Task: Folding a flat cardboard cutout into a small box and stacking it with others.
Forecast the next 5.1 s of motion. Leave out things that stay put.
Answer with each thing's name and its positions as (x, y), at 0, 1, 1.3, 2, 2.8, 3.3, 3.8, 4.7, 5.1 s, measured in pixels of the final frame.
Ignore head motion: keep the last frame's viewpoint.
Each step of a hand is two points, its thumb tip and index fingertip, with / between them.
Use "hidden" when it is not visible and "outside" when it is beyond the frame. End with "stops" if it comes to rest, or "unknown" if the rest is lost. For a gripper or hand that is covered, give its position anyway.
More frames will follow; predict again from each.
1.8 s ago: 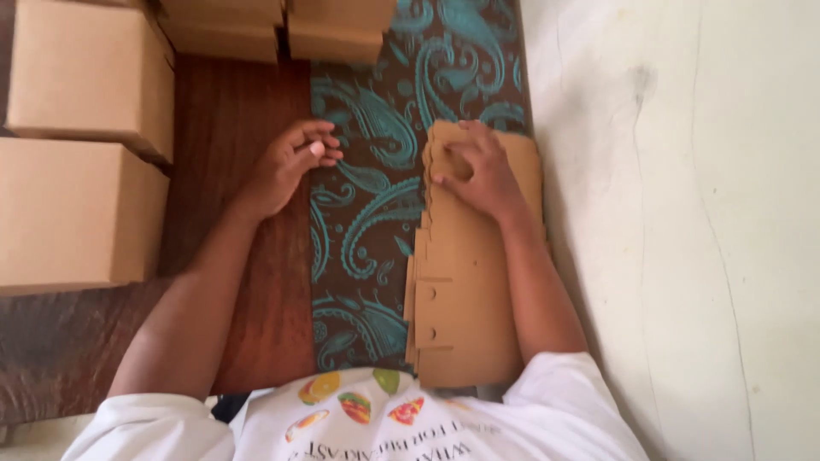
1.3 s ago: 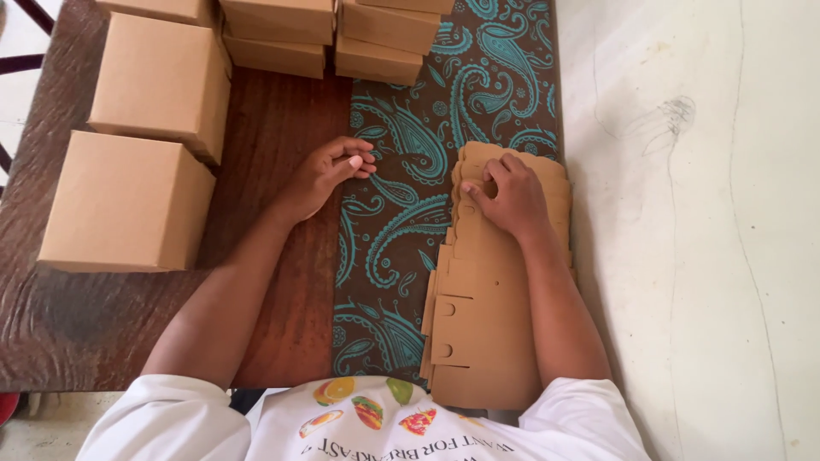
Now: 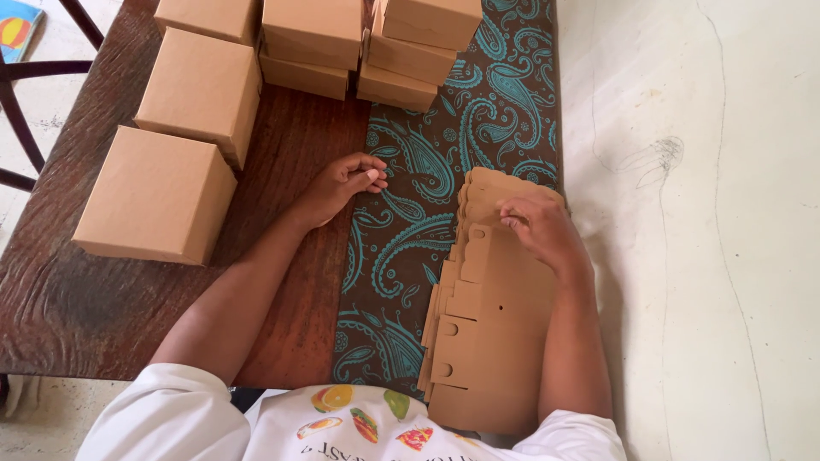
brown cardboard box cutout: (497, 309) (701, 289) (562, 286) (385, 282) (408, 245) (402, 246) (401, 250) (404, 246) (400, 251)
left hand: (376, 173)/(384, 164) (375, 177)/(382, 172) (374, 175)/(387, 173) (384, 187)/(396, 173) (372, 159)/(373, 121) (382, 164)/(381, 166) (399, 198)/(404, 169) (371, 164)/(375, 155) (359, 149)/(366, 137)
right hand: (506, 220)/(503, 218) (767, 265)/(771, 241) unknown

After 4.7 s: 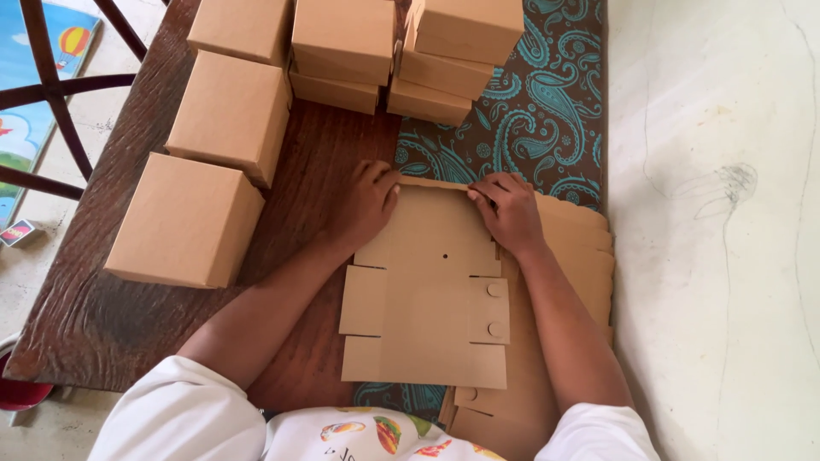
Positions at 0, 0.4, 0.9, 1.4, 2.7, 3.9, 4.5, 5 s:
brown cardboard box cutout: (427, 277) (422, 282) (414, 269) (417, 264) (420, 257) stops
left hand: (395, 188)/(400, 178) (383, 174)/(390, 161) (391, 190)/(396, 172) (391, 193)/(400, 174) (389, 186)/(396, 177) (403, 202)/(411, 183) (398, 193)/(395, 165) (384, 187)/(391, 166)
right hand: (471, 189)/(473, 188) (484, 182)/(483, 184) (494, 176)/(494, 164) (495, 174)/(499, 162) (462, 206)/(460, 178) (472, 197)/(462, 184) (484, 189)/(484, 171) (482, 187)/(492, 167)

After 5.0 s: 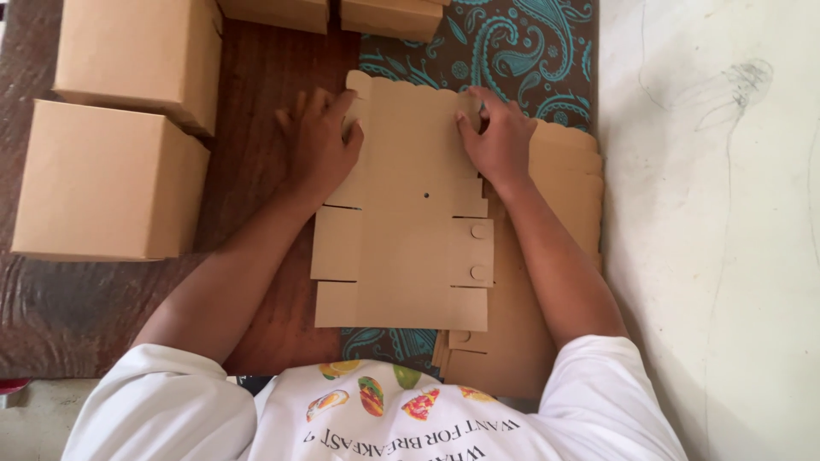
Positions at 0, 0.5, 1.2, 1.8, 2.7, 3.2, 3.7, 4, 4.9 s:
brown cardboard box cutout: (405, 205) (403, 200) (400, 199) (399, 200) (409, 220) (407, 232) (407, 233) (407, 234) (398, 179)
left hand: (350, 123)/(355, 96) (372, 132)/(380, 126) (370, 133)/(354, 106) (359, 105)/(372, 99) (367, 120)/(371, 107) (376, 155)/(366, 150) (381, 170)/(389, 146) (379, 158)/(397, 149) (368, 150)/(384, 124)
right hand: (462, 114)/(472, 89) (443, 127)/(438, 116) (431, 131)/(444, 115) (434, 133)/(439, 81) (435, 129)/(442, 101) (437, 147)/(440, 141) (431, 145)/(429, 135) (426, 149)/(425, 113) (438, 146)/(431, 146)

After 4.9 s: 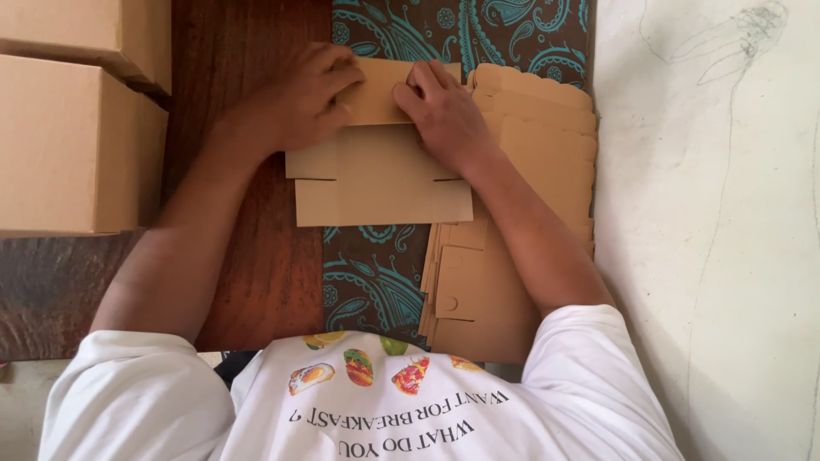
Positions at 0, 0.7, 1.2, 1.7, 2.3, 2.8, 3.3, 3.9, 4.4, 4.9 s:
brown cardboard box cutout: (379, 141) (377, 142) (376, 139) (375, 139) (378, 137) (378, 136) (379, 147) (374, 130) (371, 122) (371, 119)
left hand: (345, 108)/(361, 79) (349, 112)/(346, 68) (340, 98)/(334, 73) (333, 111)/(334, 83) (377, 126)/(372, 67) (352, 98)/(362, 62) (338, 61)/(335, 74) (328, 73)/(335, 68) (310, 56)/(308, 22) (327, 60)/(319, 36)
right hand: (422, 103)/(414, 103) (387, 113)/(397, 113) (393, 103)/(397, 104) (391, 108)/(392, 103) (367, 144)/(375, 74) (409, 106)/(401, 51) (414, 73)/(411, 63) (408, 87)/(413, 67) (434, 74)/(437, 42) (433, 85)/(441, 33)

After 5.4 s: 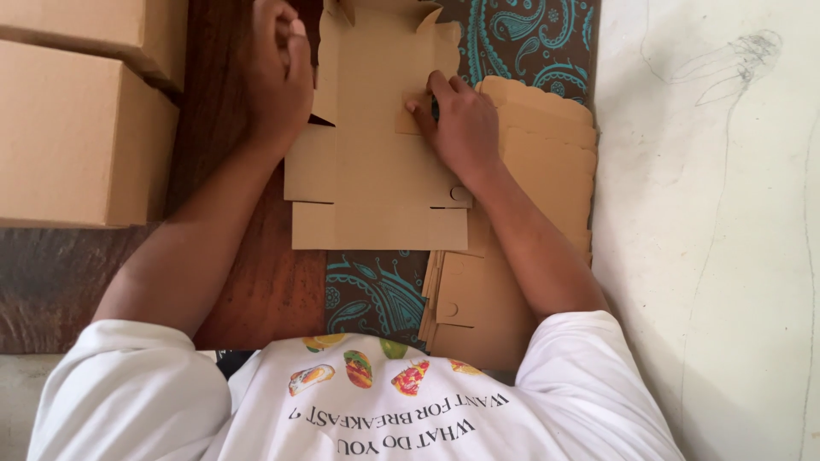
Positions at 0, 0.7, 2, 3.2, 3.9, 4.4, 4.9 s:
left hand: (290, 25)/(301, 31) (355, 115)/(365, 110) (280, 126)/(336, 120) (346, 153)/(347, 122) (345, 183)/(357, 125) (304, 173)/(355, 167) (321, 206)/(356, 166)
right hand: (411, 100)/(435, 98) (422, 104)/(437, 112) (489, 131)/(433, 119) (417, 151)/(418, 116) (412, 187)/(406, 134) (465, 185)/(421, 170) (452, 210)/(419, 174)

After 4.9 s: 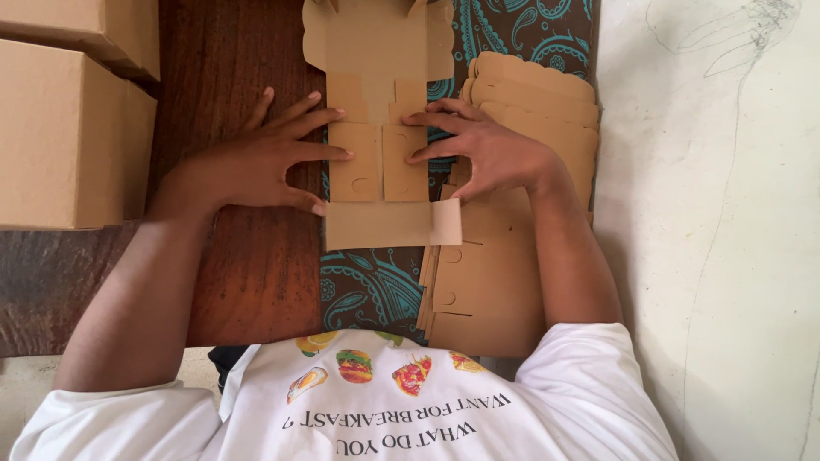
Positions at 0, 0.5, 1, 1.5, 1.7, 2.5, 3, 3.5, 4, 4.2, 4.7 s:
brown cardboard box cutout: (378, 124) (377, 124) (376, 120) (378, 111) (376, 104) (369, 86) (364, 84) stops
left hand: (313, 202)/(347, 159) (351, 213)/(354, 164) (342, 255)/(363, 180) (339, 252)/(359, 198) (346, 197)/(352, 179) (354, 172)/(337, 130) (347, 157)/(353, 114) (354, 193)/(350, 148) (359, 199)/(365, 142) (358, 192)/(368, 140) (371, 200)/(369, 147)
right hand: (449, 201)/(413, 165) (399, 213)/(401, 161) (421, 258)/(403, 185) (433, 205)/(409, 161) (426, 192)/(416, 138) (409, 164)/(434, 114) (403, 152)/(408, 100) (399, 180)/(391, 138) (397, 184)/(392, 141) (398, 160)/(396, 135) (418, 186)/(411, 158)

